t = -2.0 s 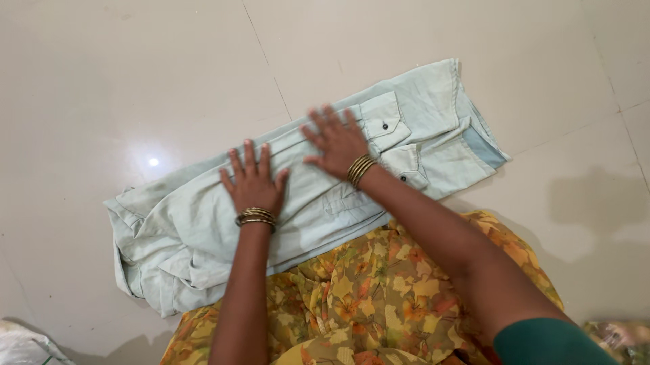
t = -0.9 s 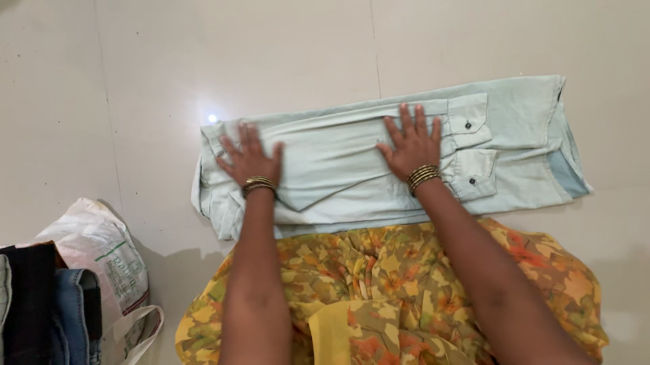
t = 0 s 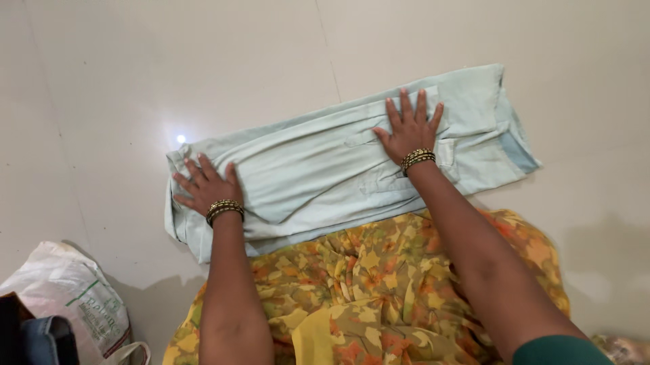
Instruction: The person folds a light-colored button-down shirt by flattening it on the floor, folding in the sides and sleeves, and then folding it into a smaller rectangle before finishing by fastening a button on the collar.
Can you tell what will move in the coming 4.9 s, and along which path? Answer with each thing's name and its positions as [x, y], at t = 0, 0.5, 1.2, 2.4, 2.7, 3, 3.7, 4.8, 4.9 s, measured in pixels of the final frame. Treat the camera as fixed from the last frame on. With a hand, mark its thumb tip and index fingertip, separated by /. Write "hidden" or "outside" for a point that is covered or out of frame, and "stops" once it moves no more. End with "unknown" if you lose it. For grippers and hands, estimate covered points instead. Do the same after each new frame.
pale blue button-down shirt: [345, 167] [341, 168] [334, 162] [320, 170] [320, 165] [290, 164] [270, 169] [294, 165] [294, 166]
left hand: [231, 163]/[199, 152] [324, 206]/[312, 177] [311, 228]/[303, 205] [403, 154]/[394, 139] [419, 115]/[408, 108] [328, 148]/[338, 126] [291, 163]/[310, 148] [296, 179]/[300, 171] [315, 188]/[310, 192]
right hand: [374, 129]/[388, 97] [387, 168]/[389, 139] [468, 143]/[502, 140] [440, 132]/[436, 129] [430, 127]/[423, 125] [344, 171]/[345, 142] [359, 150]/[372, 140] [345, 209]/[339, 180] [342, 211]/[335, 197]

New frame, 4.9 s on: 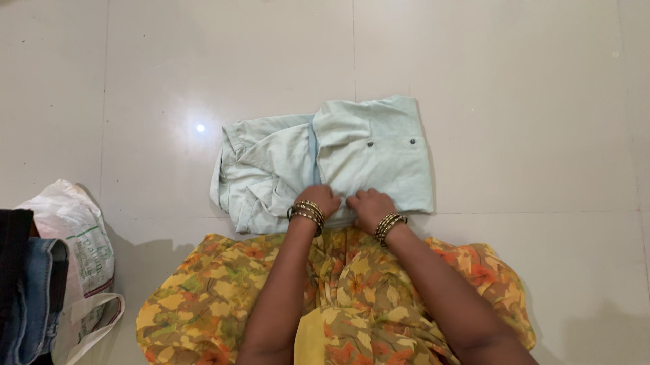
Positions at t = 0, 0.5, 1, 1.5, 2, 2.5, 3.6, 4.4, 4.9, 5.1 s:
pale blue button-down shirt: [323, 166] [322, 168] [322, 165] [322, 165] [327, 168] [331, 167] [335, 167] [343, 157] [348, 155] [347, 161]
left hand: [337, 191]/[331, 195] [326, 177]/[321, 164] [341, 171]/[335, 168] [336, 164]/[329, 146] [317, 174]/[319, 173] [341, 123]/[342, 118] [300, 133]/[295, 127] [375, 153]/[365, 146] [398, 149]/[401, 130] [382, 152]/[372, 149]
right hand: [356, 219]/[352, 205] [357, 209]/[361, 207] [357, 185]/[357, 160] [355, 186]/[353, 179] [348, 200]/[340, 171] [430, 156]/[431, 149] [417, 171]/[433, 151] [436, 146]/[452, 132] [431, 149]/[431, 133] [443, 136]/[438, 128]

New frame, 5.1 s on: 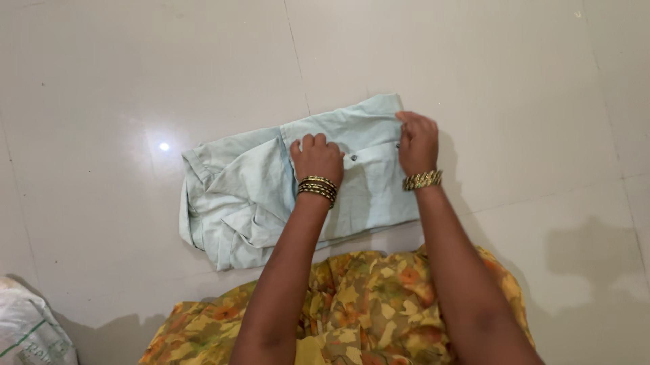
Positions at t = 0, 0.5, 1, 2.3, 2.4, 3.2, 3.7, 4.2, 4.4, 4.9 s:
pale blue button-down shirt: [303, 182] [311, 183] [302, 182] [303, 197] [303, 197] [303, 197] [303, 197] [298, 188] [294, 191] [298, 186]
left hand: [342, 157]/[332, 155] [346, 154]/[336, 147] [323, 159]/[301, 131] [297, 242]/[280, 215] [297, 242]/[282, 216] [323, 259]/[312, 232] [337, 244]/[332, 218] [332, 231]/[324, 202] [326, 231]/[314, 202] [315, 237]/[306, 207]
right hand: [404, 125]/[398, 118] [398, 89]/[402, 89] [351, 148]/[364, 116] [361, 230]/[337, 211] [362, 240]/[344, 215] [381, 257]/[372, 235] [365, 179]/[366, 162] [343, 194]/[343, 173] [337, 228]/[322, 208] [408, 190]/[415, 170]

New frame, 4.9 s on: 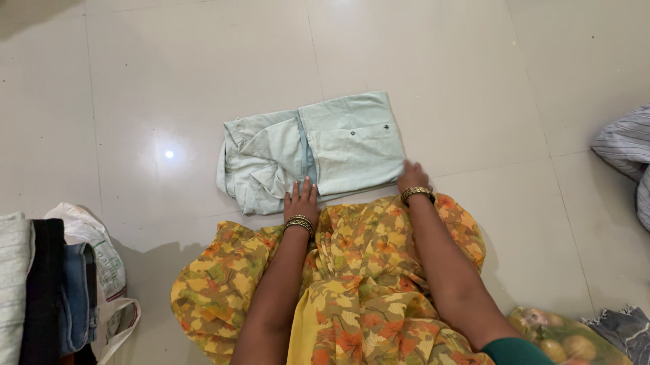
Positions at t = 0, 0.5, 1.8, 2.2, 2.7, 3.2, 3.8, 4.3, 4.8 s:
pale blue button-down shirt: [311, 153] [310, 153] [304, 164] [286, 169] [311, 165] [317, 158] [315, 152] [316, 154] [315, 159]
left hand: [319, 208]/[314, 183] [325, 209]/[324, 195] [260, 192]/[248, 195] [257, 197]/[250, 198] [319, 202]/[316, 187] [289, 190]/[282, 183] [283, 201]/[275, 200] [263, 198]/[276, 205] [306, 192]/[306, 192]
right hand: [398, 176]/[405, 162] [389, 168]/[405, 169] [346, 145]/[351, 140] [326, 223]/[310, 207] [348, 187]/[345, 171] [374, 189]/[368, 176] [374, 176]/[380, 179] [374, 180]/[379, 178] [354, 184]/[354, 181]

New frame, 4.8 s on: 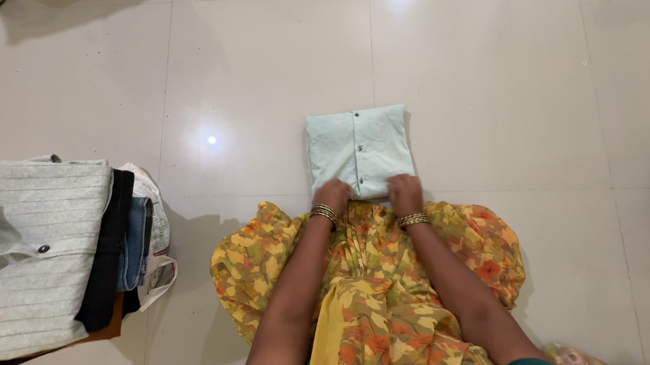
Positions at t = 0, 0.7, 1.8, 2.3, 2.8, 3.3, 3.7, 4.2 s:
pale blue button-down shirt: [360, 154] [360, 158] [357, 174] [350, 168] [360, 166] stops
left hand: [343, 186]/[343, 187] [354, 192]/[351, 192] [338, 163]/[314, 150] [349, 150]/[333, 129] [332, 149]/[315, 135] [349, 179]/[333, 158] [356, 185]/[348, 165] [356, 161]/[353, 164]
right hand: [389, 186]/[390, 183] [375, 196]/[375, 190] [380, 163]/[391, 155] [354, 145]/[367, 126] [396, 148]/[413, 138] [373, 179]/[384, 161] [372, 184]/[377, 164] [363, 202]/[367, 178]

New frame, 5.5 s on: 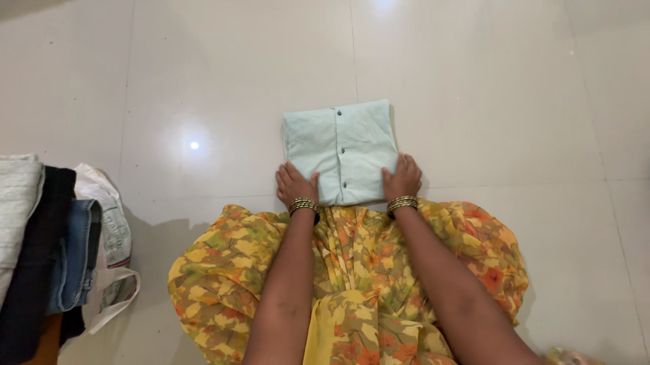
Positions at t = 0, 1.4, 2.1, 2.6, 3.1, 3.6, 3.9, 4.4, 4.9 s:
left hand: [318, 170]/[285, 159] [327, 181]/[316, 169] [325, 166]/[304, 162] [347, 171]/[340, 163] [348, 200]/[338, 196] [358, 187]/[357, 184] [344, 199]/[351, 194] [351, 198]/[345, 191] [352, 215]/[351, 185]
right hand: [383, 170]/[401, 154] [374, 168]/[394, 155] [385, 168]/[395, 151] [371, 167]/[378, 157] [349, 191]/[363, 193] [364, 185]/[365, 193] [364, 185]/[367, 194] [363, 184]/[365, 191] [356, 189]/[359, 191]

